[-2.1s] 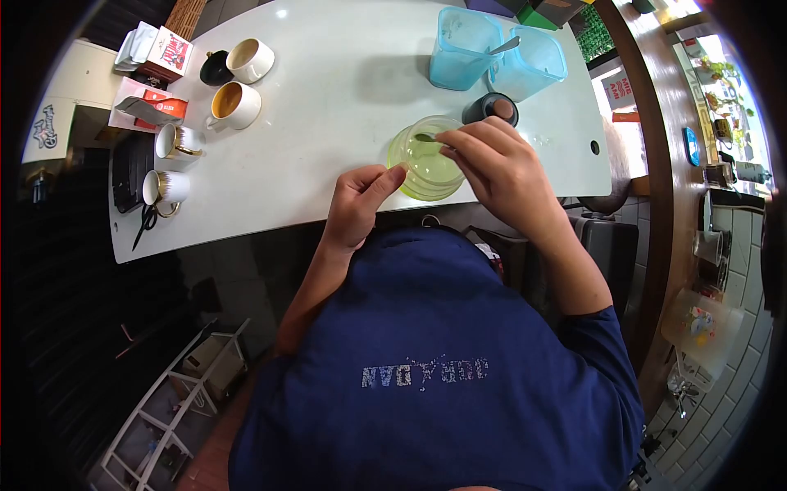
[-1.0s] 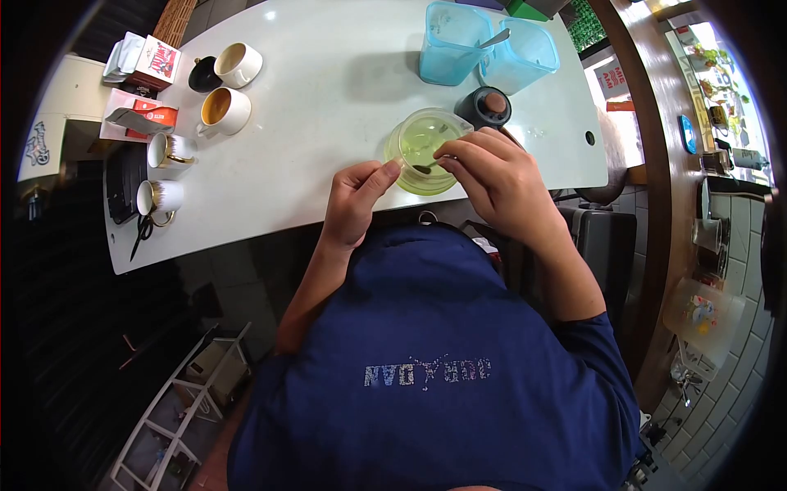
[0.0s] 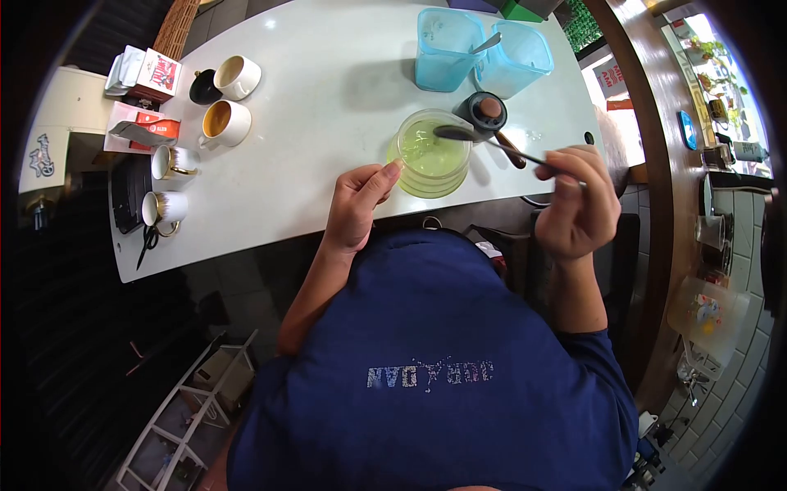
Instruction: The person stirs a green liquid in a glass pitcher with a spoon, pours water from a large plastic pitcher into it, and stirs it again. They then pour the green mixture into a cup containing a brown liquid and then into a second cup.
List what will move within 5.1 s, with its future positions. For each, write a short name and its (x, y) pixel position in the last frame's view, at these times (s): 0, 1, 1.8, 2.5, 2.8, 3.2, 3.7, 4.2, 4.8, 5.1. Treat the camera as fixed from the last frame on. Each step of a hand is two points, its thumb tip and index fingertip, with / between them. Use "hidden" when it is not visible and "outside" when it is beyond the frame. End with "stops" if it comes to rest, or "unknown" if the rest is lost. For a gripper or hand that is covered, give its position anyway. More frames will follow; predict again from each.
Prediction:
glass pitcher: (432, 153) (508, 174) (499, 171) (491, 169) (445, 175) (298, 152) (192, 178) (199, 146) (197, 126) (200, 129)
long metal spoon: (504, 149) (551, 158) (532, 148) (539, 147) stops
left hand: (392, 162)/(379, 196) (470, 177)/(457, 206) unknown
right hand: (541, 164)/(541, 150) (572, 175)/(568, 169) (550, 167)/(552, 172) (551, 165)/(553, 168) (491, 189)/(499, 134) (326, 179)/(317, 110) unknown

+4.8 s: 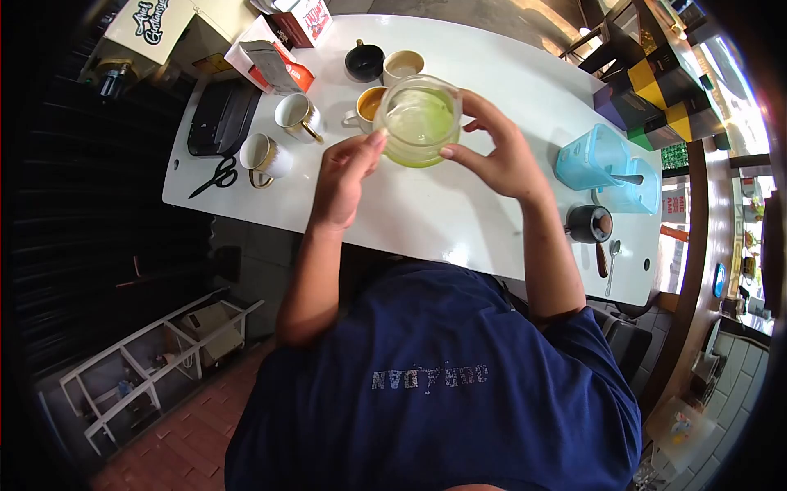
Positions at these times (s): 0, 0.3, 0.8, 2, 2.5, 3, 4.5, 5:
glass pitcher: (419, 120) (420, 125) (418, 128) (432, 129) (420, 128) (440, 130) (429, 139) (412, 148)
left hand: (375, 132)/(365, 166) (377, 139)/(373, 170) (372, 142)/(370, 173) (380, 138)/(365, 174) (374, 139)/(376, 165) (388, 142)/(390, 169) (381, 151)/(373, 183) (375, 158)/(365, 190)
right hand: (445, 150)/(452, 91) (445, 154)/(449, 97) (443, 153)/(447, 93) (457, 157)/(466, 96) (452, 160)/(459, 100) (465, 161)/(471, 101) (456, 165)/(459, 103) (433, 174)/(438, 118)

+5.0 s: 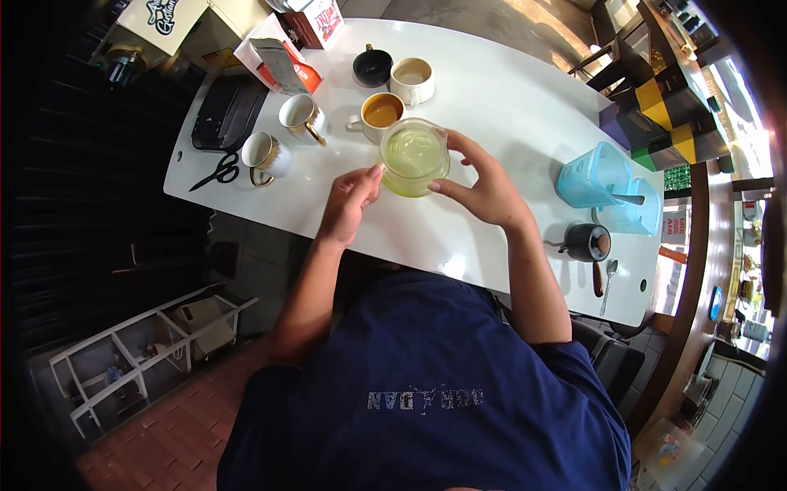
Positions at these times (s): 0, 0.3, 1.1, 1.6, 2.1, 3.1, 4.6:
glass pitcher: (413, 157) (425, 170) (433, 173) (438, 164) (437, 163) (440, 167) (441, 172)
left hand: (375, 164)/(363, 196) (392, 172)/(381, 201) (408, 179)/(400, 205) (410, 205)/(419, 202) (366, 191)/(370, 193) (369, 143)/(346, 119) (369, 117)/(372, 139)
right hand: (433, 184)/(441, 128) (436, 192)/(449, 143) (445, 195)/(456, 151) (465, 177)/(474, 145) (446, 199)/(443, 195) (460, 199)/(459, 194) (467, 192)/(468, 190)

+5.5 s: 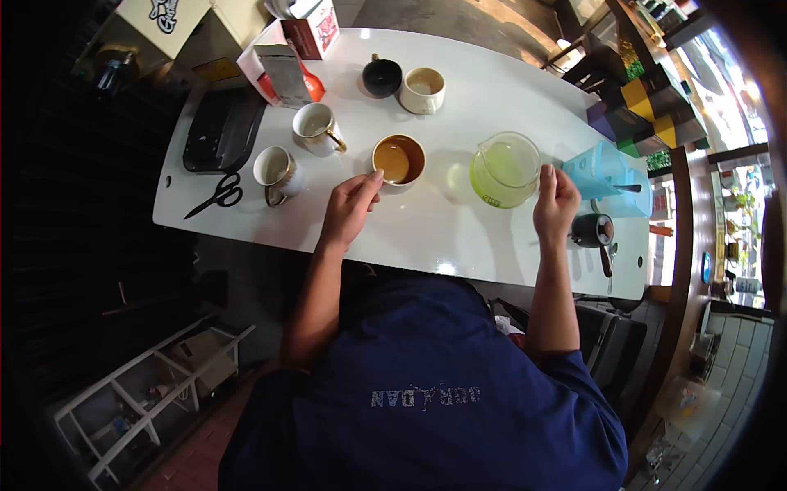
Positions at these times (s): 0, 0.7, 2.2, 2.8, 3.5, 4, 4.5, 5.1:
white mug with yellow interior: (398, 163) (423, 182) (439, 184) (448, 186) stops
left hand: (378, 170)/(383, 191) (399, 188)/(397, 216) (420, 189)/(414, 216) (429, 191)/(426, 212) stops
right hand: (542, 162)/(547, 190) (531, 131)/(573, 153) (501, 130)/(551, 140) (505, 131)/(554, 142) (509, 136)/(552, 145) (508, 139)/(553, 148) (508, 139)/(553, 148) (504, 133)/(550, 142)

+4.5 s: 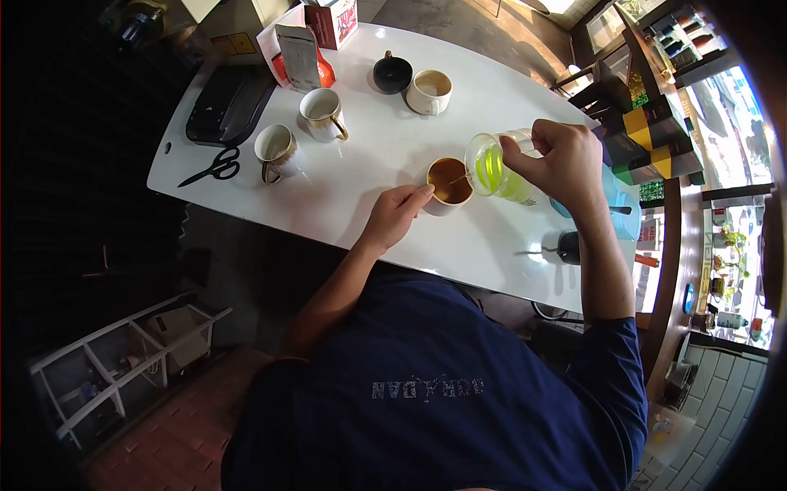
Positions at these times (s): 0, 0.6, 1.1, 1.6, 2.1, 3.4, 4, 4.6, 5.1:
glass pitcher: (504, 167) (502, 162) (503, 162) (501, 165) (499, 168) (494, 173) (494, 174) (488, 172) (487, 173)
right hand: (507, 142)/(549, 155) (504, 135)/(546, 150) (504, 135)/(546, 150) (504, 140)/(545, 153) (499, 145)/(540, 157) (495, 150)/(535, 162) (494, 150)/(534, 161) (489, 147)/(530, 159) (484, 152)/(522, 159)

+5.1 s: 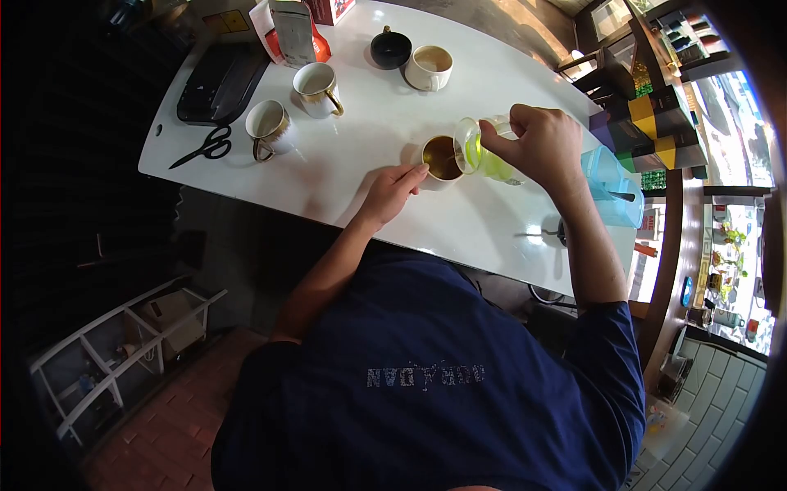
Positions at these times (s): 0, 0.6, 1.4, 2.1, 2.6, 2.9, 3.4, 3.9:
glass pitcher: (489, 150) (486, 150) (485, 144) (531, 157) (554, 173) (566, 184) (573, 207) (580, 213)
white mug with yellow interior: (441, 161) (440, 161) (438, 157) (405, 127) (393, 105) stops
left hand: (425, 164)/(426, 183) (423, 165)/(427, 182) (422, 162)/(422, 180) (394, 134)/(400, 153) (391, 114)/(395, 130) (407, 133)/(399, 134) (464, 90)/(432, 83) (441, 79)/(446, 90)
right hand: (487, 127)/(526, 137) (481, 129)/(517, 138) (487, 120)/(523, 134) (564, 138)/(577, 179) (589, 160)/(592, 198) (601, 173)/(603, 209) (602, 201)/(605, 231) (607, 208)/(607, 237)

